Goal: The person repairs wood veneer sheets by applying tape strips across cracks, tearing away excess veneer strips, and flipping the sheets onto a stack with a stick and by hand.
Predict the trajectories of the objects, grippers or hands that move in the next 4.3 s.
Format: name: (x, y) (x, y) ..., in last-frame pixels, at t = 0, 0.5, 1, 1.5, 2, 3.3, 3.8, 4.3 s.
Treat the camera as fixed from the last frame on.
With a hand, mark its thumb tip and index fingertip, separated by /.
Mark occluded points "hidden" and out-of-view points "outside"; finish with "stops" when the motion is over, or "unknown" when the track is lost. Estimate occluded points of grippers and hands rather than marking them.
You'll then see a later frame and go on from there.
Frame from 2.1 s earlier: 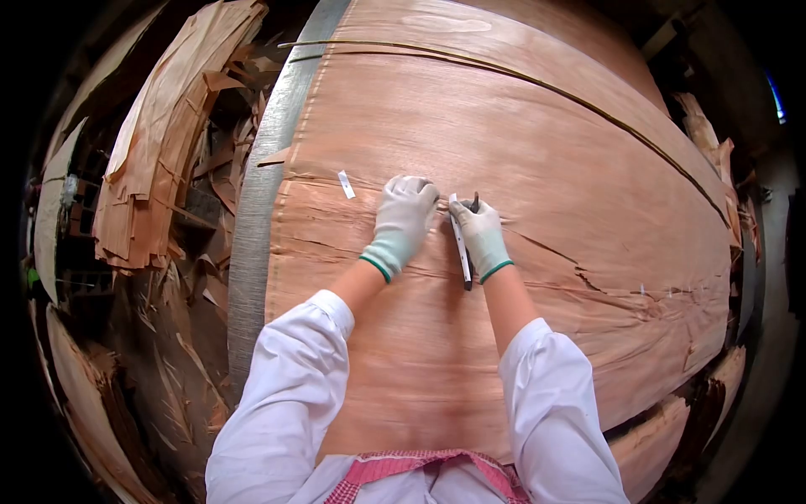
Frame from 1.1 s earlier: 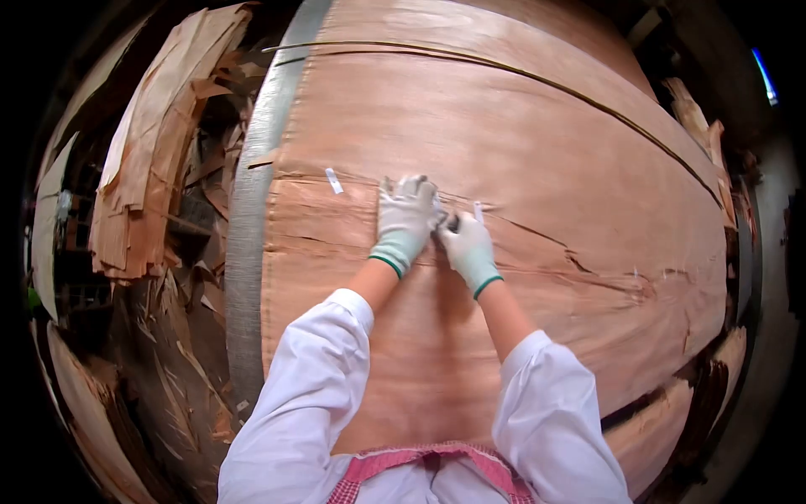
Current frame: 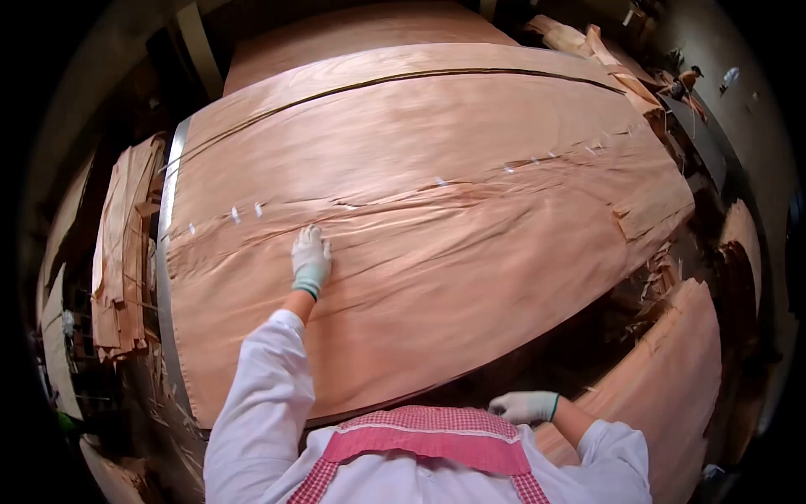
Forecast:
small dark knife: (496, 409) (580, 307) (613, 250) (638, 213) (629, 256) (444, 223) (437, 197) (276, 208)
long veneer strip: (650, 208) (650, 208) (649, 211) (682, 201) (596, 191) (329, 193) (301, 219) (273, 232)
left hand: (330, 245)/(320, 230) (455, 269)/(453, 252) (588, 242)/(581, 237) (632, 193)/(631, 193) (530, 152)/(522, 145) (245, 196)/(230, 189) (375, 198)/(358, 185) (269, 213)/(261, 201)
right hand: (489, 421)/(490, 420) (595, 304)/(593, 307) (622, 223)/(623, 227) (637, 209)/(633, 210) (651, 232)/(641, 234) (440, 199)/(444, 201) (420, 182)/(425, 198) (285, 208)/(291, 207)

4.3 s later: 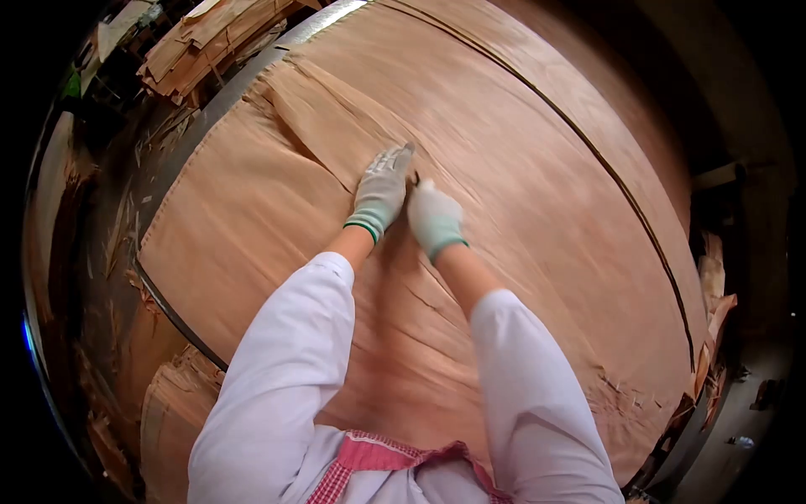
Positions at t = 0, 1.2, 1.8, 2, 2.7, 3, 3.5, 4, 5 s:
small dark knife: (414, 180) (503, 242) (585, 309) (577, 308) outside outside outside outside outside
long veneer strip: (384, 195) (451, 241) (489, 278) (482, 275) (466, 471) outside (120, 279) stops
left hand: (402, 172)/(408, 149) (422, 191)/(416, 155) (427, 204)/(428, 193) (427, 211)/(431, 198) (394, 228)/(393, 220) (182, 302)/(186, 297) (302, 457)/(294, 451) outside (494, 496)/(501, 483)
right hand: (423, 194)/(429, 198) (509, 257)/(513, 256) (575, 321)/(580, 315) (568, 317)/(573, 313) outside outside outside outside outside/(483, 502)

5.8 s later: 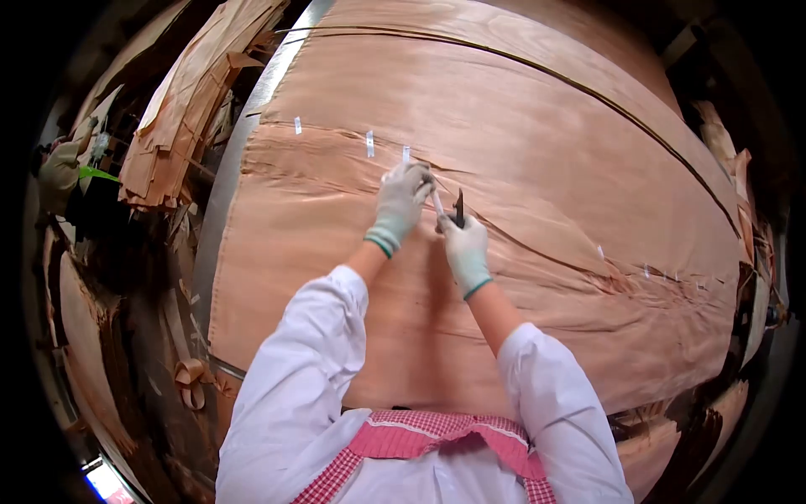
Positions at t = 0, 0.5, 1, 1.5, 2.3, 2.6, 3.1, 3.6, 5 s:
small dark knife: (460, 210) (443, 179) (623, 297) (614, 310) (402, 424) (282, 350) (243, 316) (234, 309) hidden
white tape strip: (436, 199) (541, 250) (611, 290) (615, 278) hidden hidden hidden hidden hidden
left hand: (430, 186)/(428, 180) (432, 175)/(428, 156) (589, 270)/(600, 263) (600, 263)/(615, 250) (294, 461)/(286, 451) (251, 443)/(248, 436) (150, 351)/(152, 343) (202, 202)/(207, 201) (179, 159)/(187, 151)
right hand: (442, 217)/(442, 223) (440, 185)/(450, 190) (613, 286)/(608, 291) (603, 309)/(601, 322) (378, 415)/(382, 411) (272, 353)/(277, 346) (243, 313)/(236, 296) (237, 306)/(236, 289) (159, 207)/(169, 200)

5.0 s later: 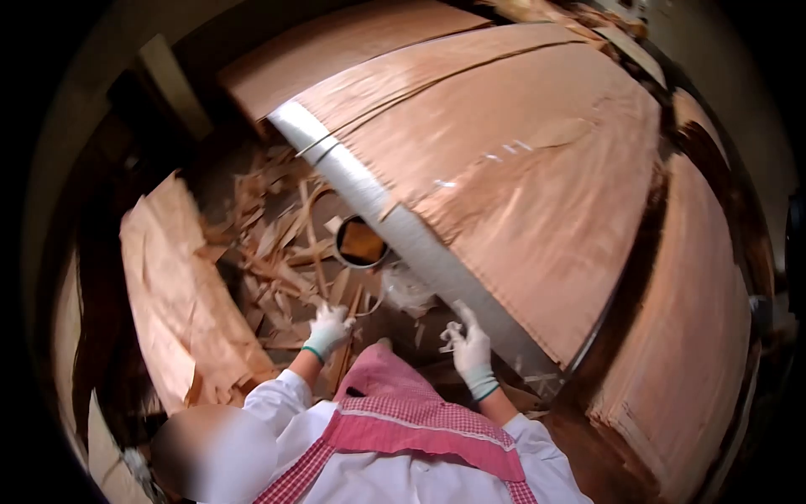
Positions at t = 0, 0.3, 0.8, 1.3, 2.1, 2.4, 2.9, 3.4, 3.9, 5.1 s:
white tape strip: hidden (324, 267) (300, 289) (280, 256) (317, 232) (360, 262) (368, 246) (279, 210) (487, 330) (645, 342)
large veneer sheet: (686, 328) (686, 328) (686, 328) (686, 328) (686, 328) (686, 328) (686, 328) (686, 328) (686, 328) (689, 370)
left hand: (351, 319)/(346, 307) (315, 284)/(309, 273) (264, 262)/(265, 258) (297, 242)/(312, 233) (311, 216)/(312, 207) (333, 229)/(335, 231) (358, 234)/(356, 233) (267, 208)/(267, 210) (486, 328)/(488, 324) (648, 331)/(649, 320)
right hand: (451, 326)/(455, 306) (406, 309)/(416, 279) (320, 285)/(318, 273) (275, 244)/(279, 227) (325, 218)/(341, 199) (388, 291)/(388, 295) (382, 252)/(382, 254) (347, 245)/(352, 245) (484, 347)/(493, 334) (632, 427)/(628, 428)

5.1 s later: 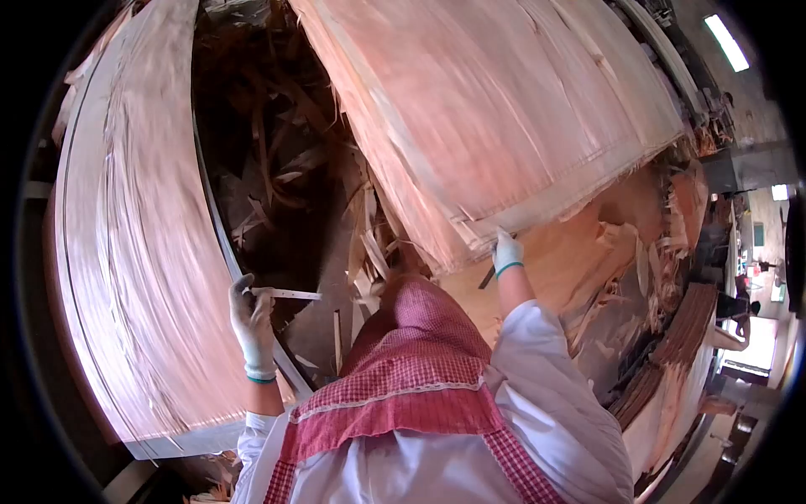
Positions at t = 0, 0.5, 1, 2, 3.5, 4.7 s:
small dark knife: (489, 275) (612, 155) (441, 108) (140, 142) (112, 170) (112, 159)
white tape strip: (287, 294) (291, 172) (235, 97) (129, 172) (111, 176) (109, 171)
large veneer sheet: (466, 107) (472, 71) (419, 27) (437, 12) stops
left hand: (265, 293)/(252, 275) (249, 163)/(244, 149) (221, 99)/(218, 86) (120, 194)/(115, 204) (109, 179)/(102, 181) (111, 176)/(104, 176)
right hand: (499, 227)/(496, 233) (641, 119)/(635, 113) (549, 164)/(553, 164) (137, 149)/(142, 146) (109, 180)/(111, 178) (111, 169)/(114, 166)

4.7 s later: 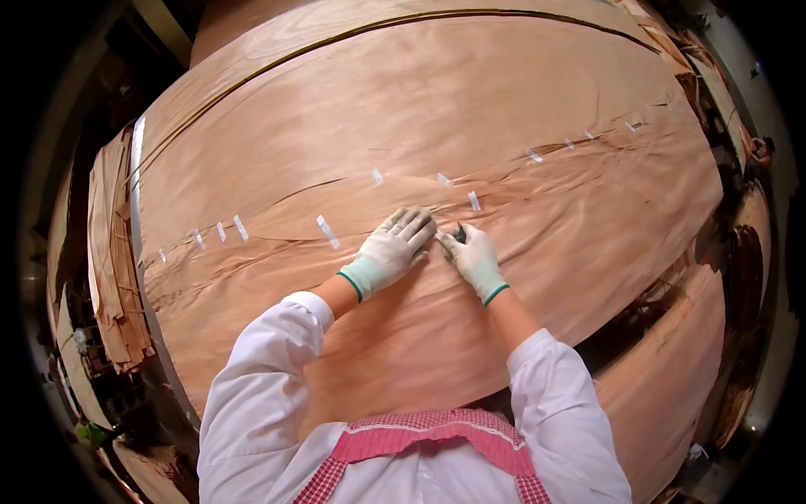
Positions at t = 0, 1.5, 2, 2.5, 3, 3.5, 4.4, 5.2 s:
small dark knife: (460, 234) (647, 362) (684, 334) (719, 280) (738, 242) (729, 182) (698, 96) (652, 41)
long thin wooden stick: (365, 28) (365, 28) (365, 28) (365, 28) (365, 28) (365, 28) (365, 28) (650, 20)
left hand: (423, 249)/(431, 221) (492, 166)/(484, 146) (675, 175)/(678, 163) (725, 183)/(727, 176) (716, 167)/(715, 158) (716, 160)/(715, 152) (699, 87)/(696, 84) (651, 49)/(651, 47)
right hand: (440, 235)/(444, 241) (648, 358)/(645, 361) (688, 316)/(683, 321) (682, 331)/(679, 337) (737, 232)/(736, 234) (727, 194)/(726, 197) (697, 96)/(697, 99) (655, 43)/(652, 43)

